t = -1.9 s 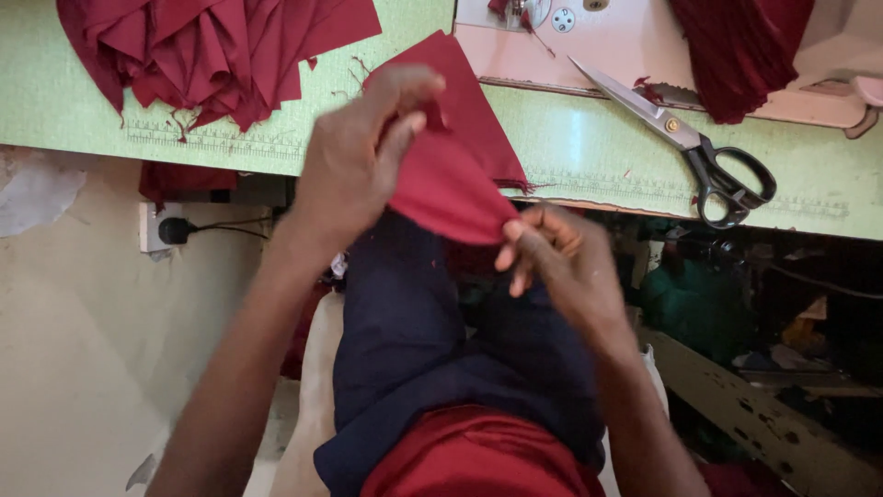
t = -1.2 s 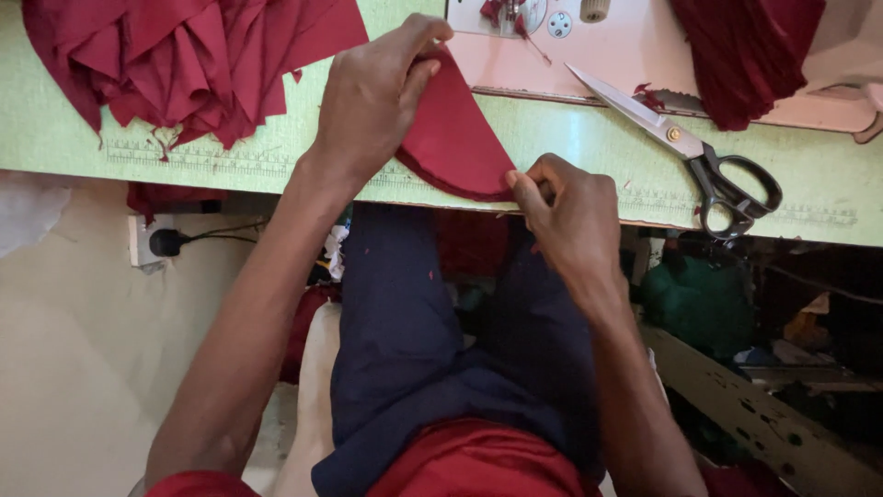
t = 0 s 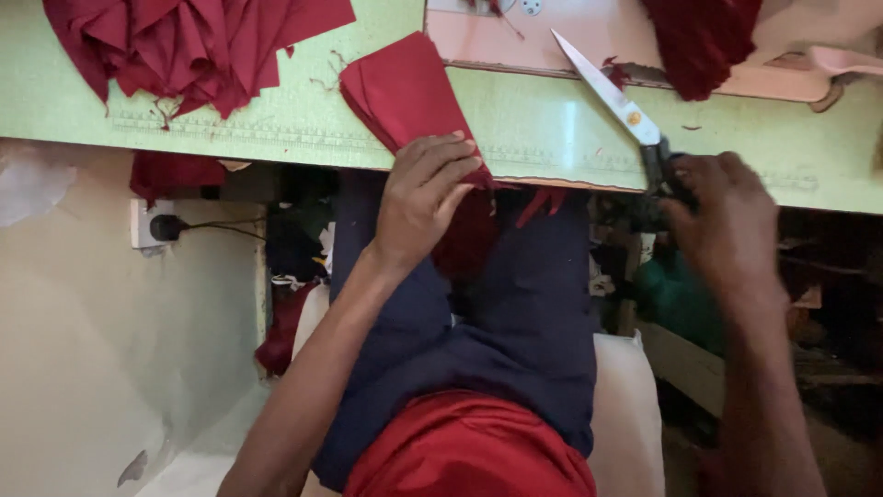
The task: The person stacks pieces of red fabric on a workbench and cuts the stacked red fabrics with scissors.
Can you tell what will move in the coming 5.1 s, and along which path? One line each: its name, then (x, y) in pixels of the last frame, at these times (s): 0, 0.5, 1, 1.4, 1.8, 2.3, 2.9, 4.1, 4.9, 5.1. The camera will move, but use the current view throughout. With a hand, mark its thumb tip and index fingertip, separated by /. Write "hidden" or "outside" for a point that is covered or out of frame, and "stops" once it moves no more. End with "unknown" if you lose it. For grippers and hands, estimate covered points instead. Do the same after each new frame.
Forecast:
black-handled tailor scissors: (643, 131) (551, 277) (539, 221) (563, 236) (526, 310) (498, 307) (487, 296) (484, 275) (470, 274) (460, 255)
stack of red fabric pieces: (414, 108) (407, 100) (410, 98) (408, 107) (406, 138) (397, 159) (397, 164) (401, 173) (404, 184) (403, 188)
left hand: (476, 179)/(478, 162) (471, 161)/(467, 142) (462, 168)/(465, 156) (454, 176)/(455, 162) (390, 225)/(387, 203) (397, 219)/(410, 199) (402, 202)/(407, 191) (399, 190)/(408, 185) (405, 201)/(414, 203) (414, 200)/(414, 210)
right hand: (674, 209)/(682, 171) (544, 345)/(562, 333) (531, 293)/(577, 274) (552, 305)/(571, 319) (544, 369)/(557, 398) (533, 364)/(525, 387) (511, 357)/(513, 372) (488, 335)/(520, 344) (478, 333)/(504, 341) (470, 320)/(484, 319)

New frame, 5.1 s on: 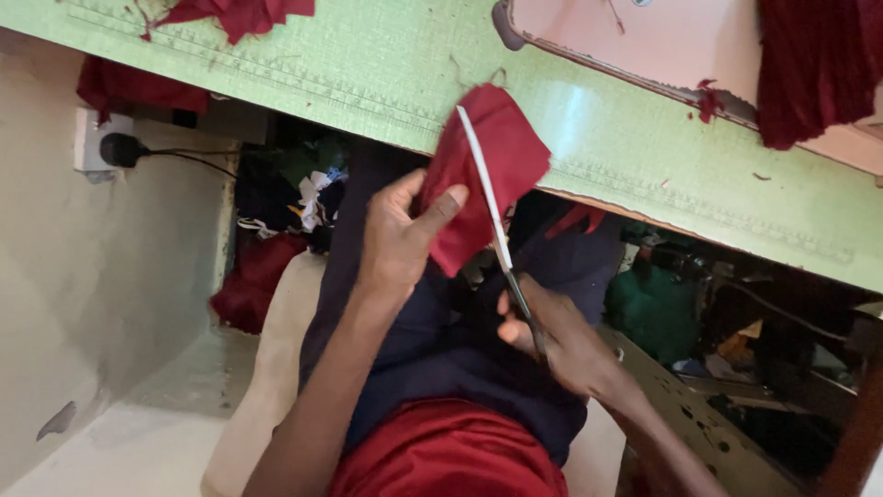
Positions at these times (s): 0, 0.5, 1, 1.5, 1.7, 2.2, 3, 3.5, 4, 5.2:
black-handled tailor scissors: (502, 254) (507, 244) (493, 236) (533, 205) (580, 45) outside stops
stack of red fabric pieces: (479, 177) (482, 184) (471, 193) (457, 219) (473, 208) (565, 187) outside outside (878, 81) hidden
left hand: (475, 187)/(468, 197) (476, 193)/(468, 202) (476, 202)/(468, 208) (475, 202)/(466, 212) (487, 186)/(480, 180) (572, 173)/(553, 165) outside (818, 32)/outside (788, 50)/outside outside
right hand: (499, 326)/(506, 322) (494, 318)/(507, 304) (485, 307)/(497, 302) (509, 260)/(526, 280) (563, 125)/(593, 116) (558, 213)/(569, 199) outside outside outside (501, 202)/(490, 201)

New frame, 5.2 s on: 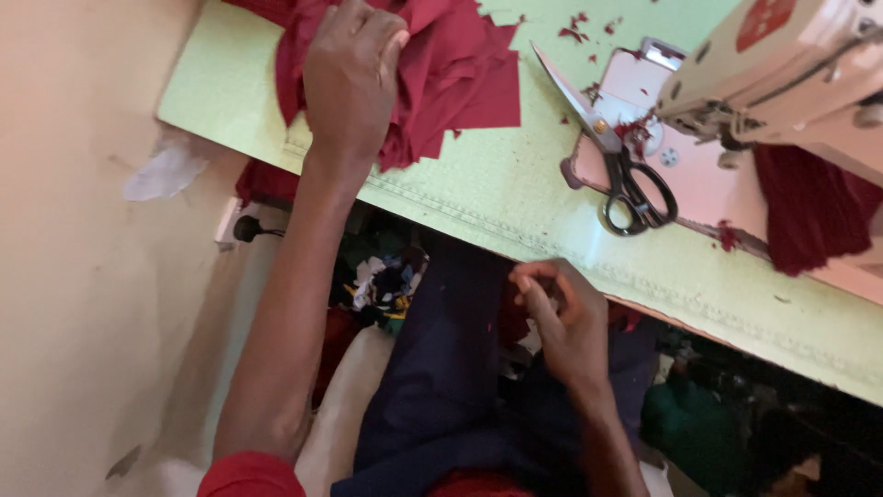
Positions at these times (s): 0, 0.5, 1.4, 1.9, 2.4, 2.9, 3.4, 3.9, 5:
red fabric piece: hidden (568, 178) (604, 184) (571, 180) (563, 182) stops
red fabric piece: hidden hidden hidden hidden hidden hidden hidden (543, 230) (540, 284)
left hand: (408, 33)/(407, 28) (515, 143)/(543, 133) (541, 130)/(546, 133) (555, 192)/(543, 129) (541, 191)/(526, 126) (574, 210)/(555, 142) (413, 66)/(408, 76) (530, 225)/(529, 215) (542, 236)/(545, 224)
right hand: (523, 274)/(514, 274) (537, 204)/(522, 210) (580, 246)/(585, 262) (581, 243)/(599, 277) (543, 278)/(577, 230) (551, 300)/(572, 251) (563, 281)/(595, 239) (561, 229)/(520, 250) (512, 324)/(524, 313)

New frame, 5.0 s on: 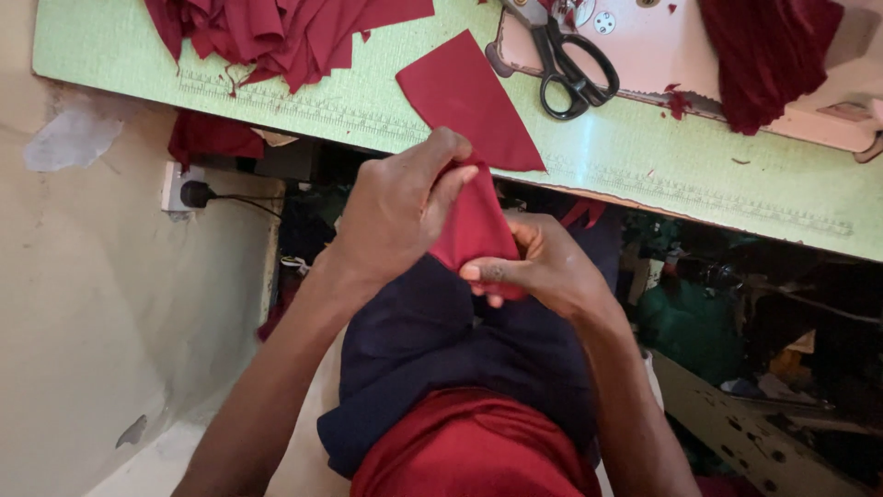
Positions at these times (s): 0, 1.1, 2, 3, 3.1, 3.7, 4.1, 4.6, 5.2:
red fabric piece: (476, 228) (464, 219) (479, 116) (478, 107) stops
red fabric piece: hidden hidden hidden hidden hidden (270, 23) (452, 231) (473, 225) (476, 202)
left hand: (471, 175)/(472, 161) (453, 183)/(459, 176) (456, 57)/(451, 57) (511, 142)/(480, 65) (480, 110)/(445, 34) (252, 24)/(276, 13) (450, 202)/(470, 112) (470, 233)/(487, 169) (471, 171)/(473, 161)
right hand: (460, 275)/(471, 261) (500, 250)/(513, 260) (536, 175)/(541, 197) (494, 227)/(512, 165) (507, 229)/(517, 173) (499, 196)/(520, 142) (467, 213)/(461, 204) (483, 218)/(483, 204) (455, 271)/(458, 251)

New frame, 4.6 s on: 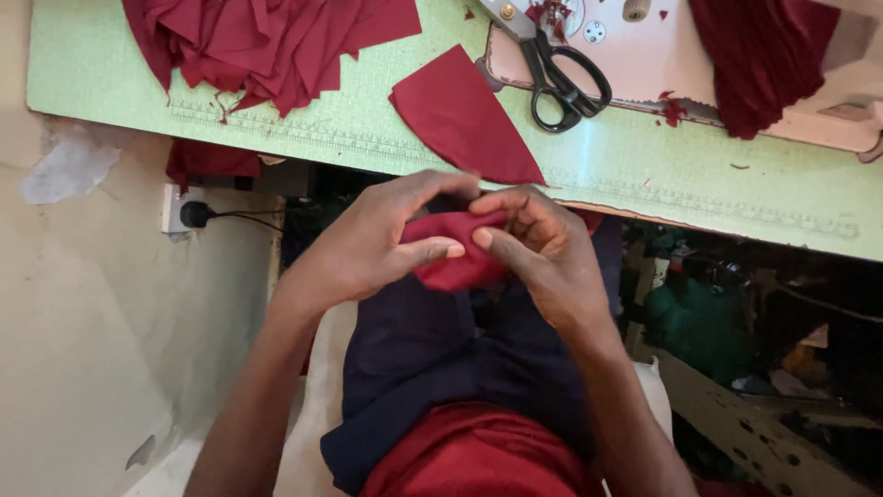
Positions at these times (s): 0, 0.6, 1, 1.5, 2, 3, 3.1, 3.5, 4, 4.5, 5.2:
red fabric piece: (458, 248) (462, 224) (451, 206) (466, 188) (479, 123) (461, 111) (461, 111) (461, 111) (461, 111) (461, 111) hidden
red fabric piece: hidden hidden hidden hidden hidden hidden hidden outside (464, 216) (487, 186) (490, 122)
left hand: (462, 249)/(478, 183) (462, 186)/(464, 175) (443, 169)/(431, 160) (444, 149)/(442, 145) (452, 90)/(427, 84) (443, 101)/(415, 35) (367, 62)/(356, 15) outside (476, 157)/(462, 135) (467, 136)/(456, 138) (462, 82)/(444, 78)
right hand: (476, 232)/(476, 217) (450, 285)/(452, 264) (487, 257)/(491, 267) (517, 242)/(515, 264) (529, 178)/(535, 196) (509, 236)/(520, 173) (505, 238)/(524, 172) (501, 225)/(524, 164) (453, 194)/(453, 171) (512, 244)/(532, 264) (532, 174)/(542, 191)

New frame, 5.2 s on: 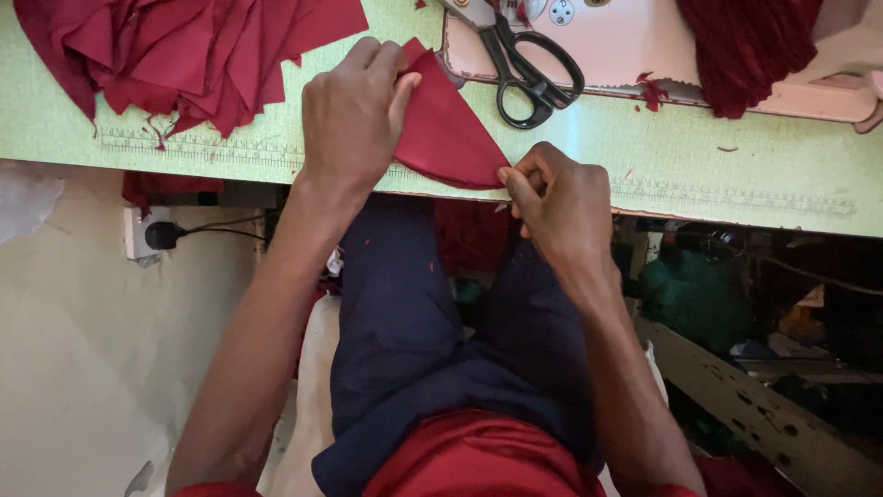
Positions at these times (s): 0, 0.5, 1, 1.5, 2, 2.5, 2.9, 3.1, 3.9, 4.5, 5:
red fabric piece: (441, 127) (415, 114) (415, 114) (415, 114) (415, 114) (415, 114) (415, 114) (415, 114) (415, 114) (415, 114) hidden
red fabric piece: hidden hidden hidden hidden (274, 90) (403, 233) (434, 257) (420, 219) (430, 212) (420, 185) (427, 115)
left hand: (418, 75)/(397, 73) (479, 153)/(443, 74) (384, 100)/(364, 44) outside/(127, 7) (309, 156)/(304, 153) (381, 224)/(362, 197) (413, 220)/(397, 225) (400, 232)/(382, 235) (404, 157)/(397, 142) (387, 141)/(382, 135) (403, 58)/(381, 47)
right hand: (502, 171)/(513, 189) (518, 170)/(528, 163) (489, 229)/(488, 166) (491, 231)/(507, 169) (393, 210)/(374, 197) (385, 238)/(396, 225) (442, 222)/(430, 216) (435, 224)/(446, 216) (458, 281)/(468, 275) (494, 233)/(496, 239) (497, 161)/(507, 175)

